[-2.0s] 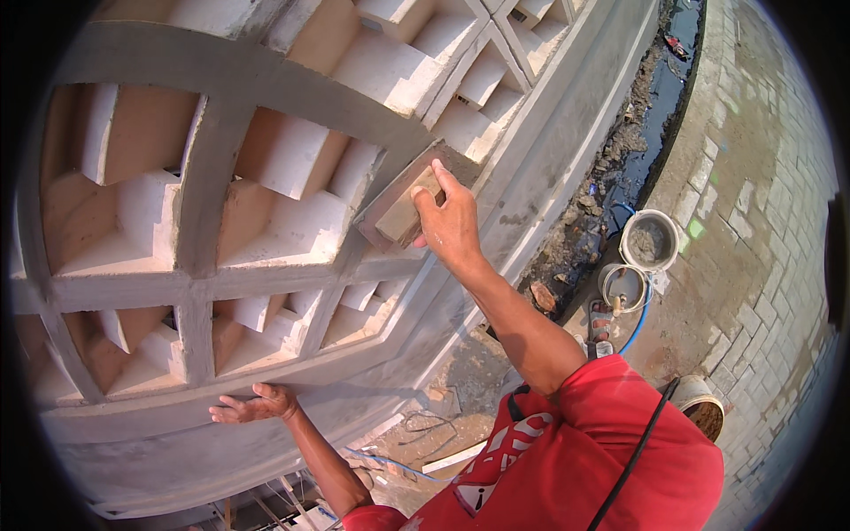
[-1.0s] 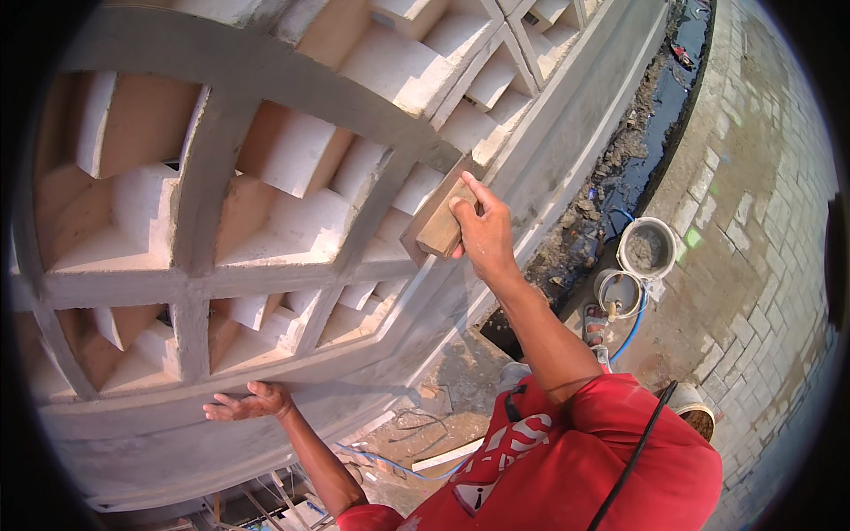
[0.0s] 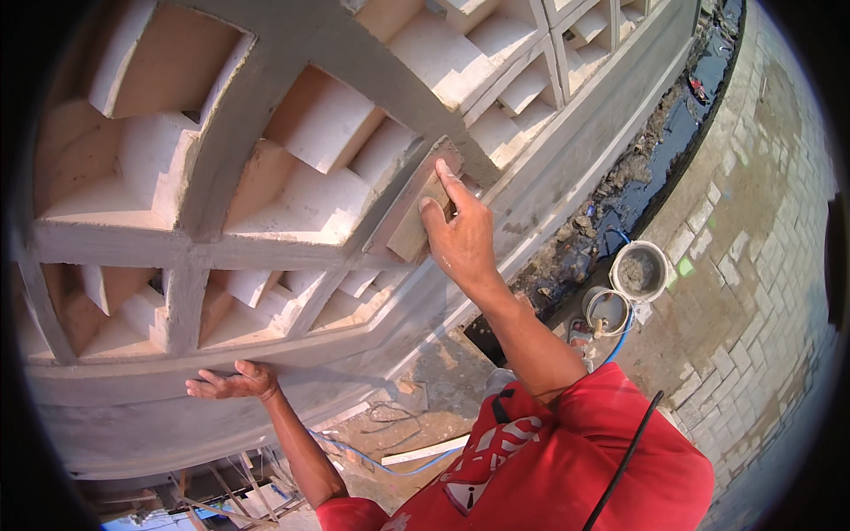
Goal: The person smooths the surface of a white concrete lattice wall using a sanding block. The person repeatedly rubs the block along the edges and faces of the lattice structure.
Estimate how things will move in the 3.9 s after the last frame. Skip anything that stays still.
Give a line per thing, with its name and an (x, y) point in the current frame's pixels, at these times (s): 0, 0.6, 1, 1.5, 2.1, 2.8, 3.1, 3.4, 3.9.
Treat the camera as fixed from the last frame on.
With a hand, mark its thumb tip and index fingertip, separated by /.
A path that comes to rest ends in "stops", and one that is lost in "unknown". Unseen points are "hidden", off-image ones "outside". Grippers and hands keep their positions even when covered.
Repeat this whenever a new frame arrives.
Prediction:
rectangular plastering trowel with wooden handle: (414, 203) (445, 195) (435, 194) (416, 201) (455, 187) (541, 191) (525, 182) (498, 139) (573, 197)
right hand: (434, 203)/(446, 167) (453, 193)/(462, 165) (450, 192)/(463, 161) (430, 201)/(443, 169) (458, 196)/(470, 159) (550, 189)/(536, 190) (532, 178)/(518, 181) (512, 151)/(492, 149) (591, 193)/(569, 184)

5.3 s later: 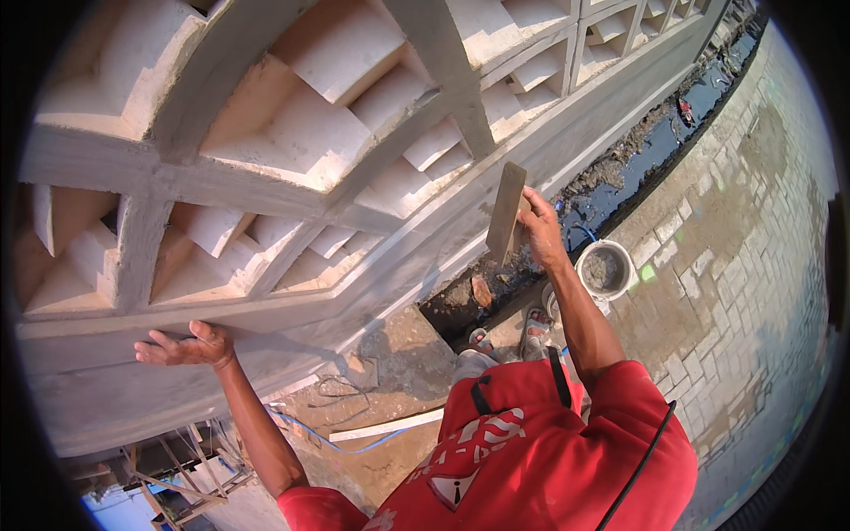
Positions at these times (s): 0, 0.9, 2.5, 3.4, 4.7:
rectangular plastering trowel with wooden handle: (507, 212) (551, 267) (592, 281) (597, 286) (460, 186)
right hand: (517, 209)/(513, 185) (566, 255)/(552, 247) (600, 277)/(598, 278) (604, 288)/(596, 282) (458, 192)/(478, 163)

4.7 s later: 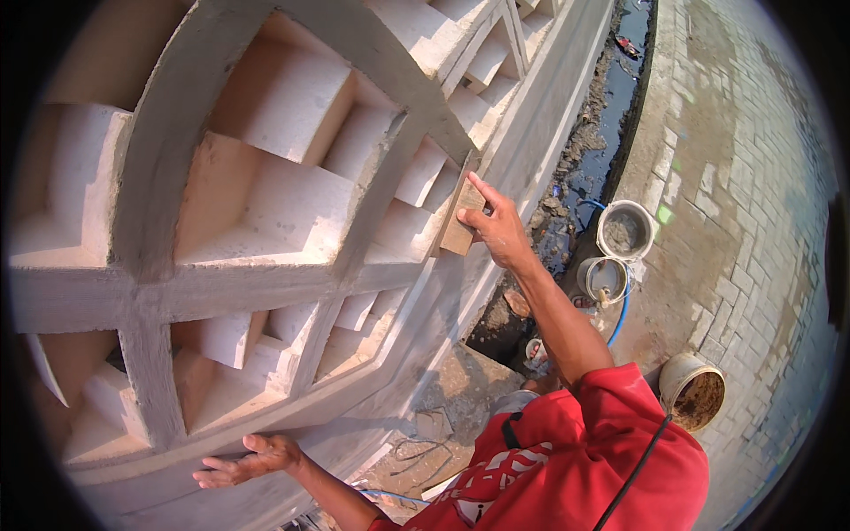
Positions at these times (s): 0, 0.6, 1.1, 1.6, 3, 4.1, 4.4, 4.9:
rectangular plastering trowel with wooden handle: (461, 207) (488, 203) (489, 239) (452, 198) (445, 194) (458, 187) (450, 223) (469, 195)
right hand: (462, 214)/(469, 177) (492, 200)/(485, 166) (496, 240)/(481, 205) (459, 204)/(464, 169) (455, 200)/(463, 158) (468, 193)/(469, 152) (458, 226)/(457, 179) (478, 199)/(481, 161)

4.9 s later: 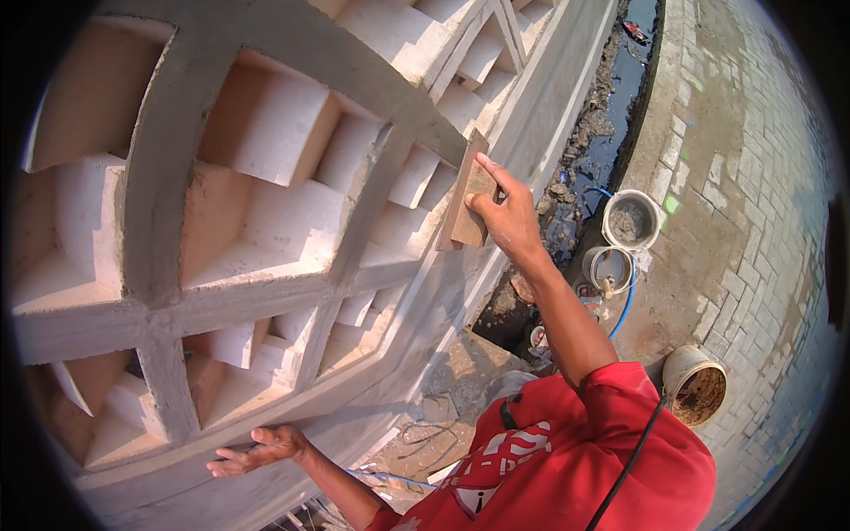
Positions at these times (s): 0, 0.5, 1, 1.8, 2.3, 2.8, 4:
rectangular plastering trowel with wooden handle: (466, 194) (447, 192) (451, 227) (474, 193) (482, 200) (512, 238) (445, 208)
right hand: (475, 198)/(479, 158) (461, 198)/(463, 159) (457, 234)/(453, 192) (479, 196)/(479, 163) (488, 202)/(483, 167) (523, 239)/(509, 203) (456, 217)/(451, 169)

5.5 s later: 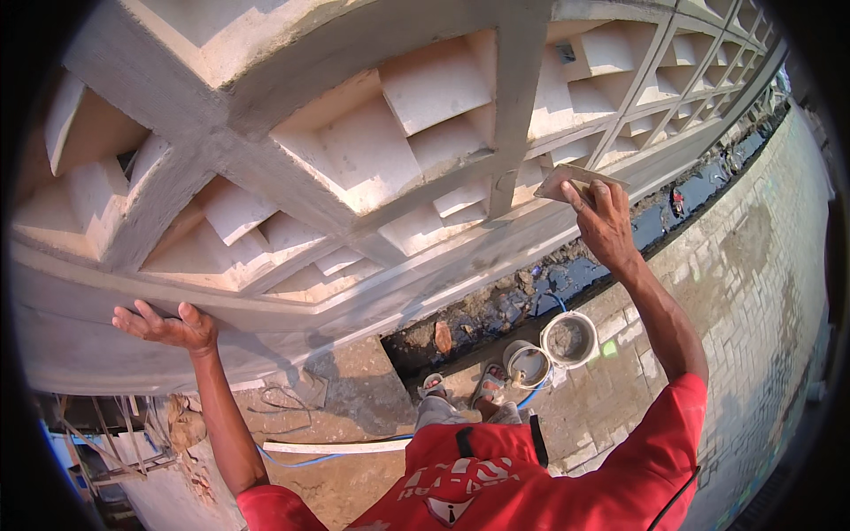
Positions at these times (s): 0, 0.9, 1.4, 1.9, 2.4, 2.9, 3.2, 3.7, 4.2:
rectangular plastering trowel with wooden handle: (579, 187) (462, 220) (476, 213) (468, 212) (456, 232) (464, 253) (462, 225) (448, 241) (448, 247)
right hand: (584, 209)/(563, 181) (467, 225)/(498, 189) (487, 222)/(513, 183) (475, 220)/(497, 180) (462, 244)/(475, 202) (477, 255)/(492, 217) (468, 233)/(489, 200) (457, 247)/(475, 211) (456, 249)/(474, 212)

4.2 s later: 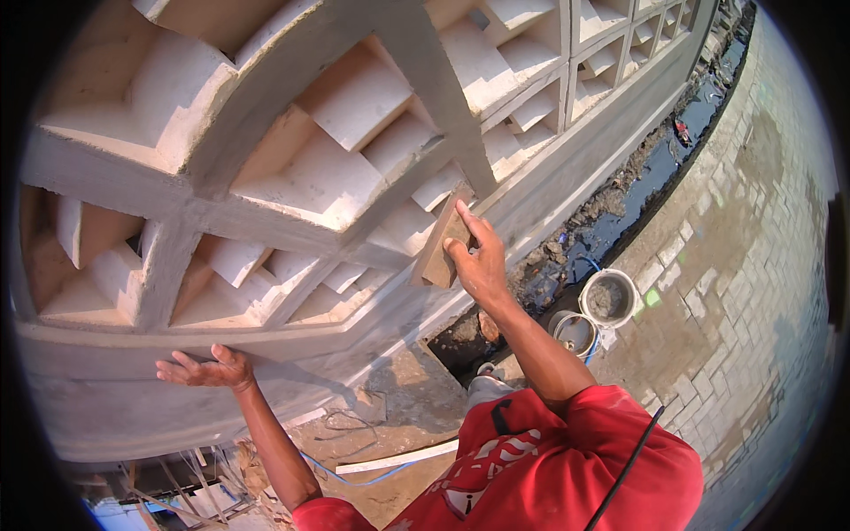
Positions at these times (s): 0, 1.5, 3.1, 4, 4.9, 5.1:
rectangular plastering trowel with wooden handle: (445, 238) (522, 195) (520, 199) (453, 201) (531, 192) (524, 189)
right hand: (452, 238)/(461, 198) (529, 187)/(499, 166) (530, 194)/(500, 173) (463, 207)/(474, 172) (540, 189)/(518, 160) (536, 182)/(507, 156)

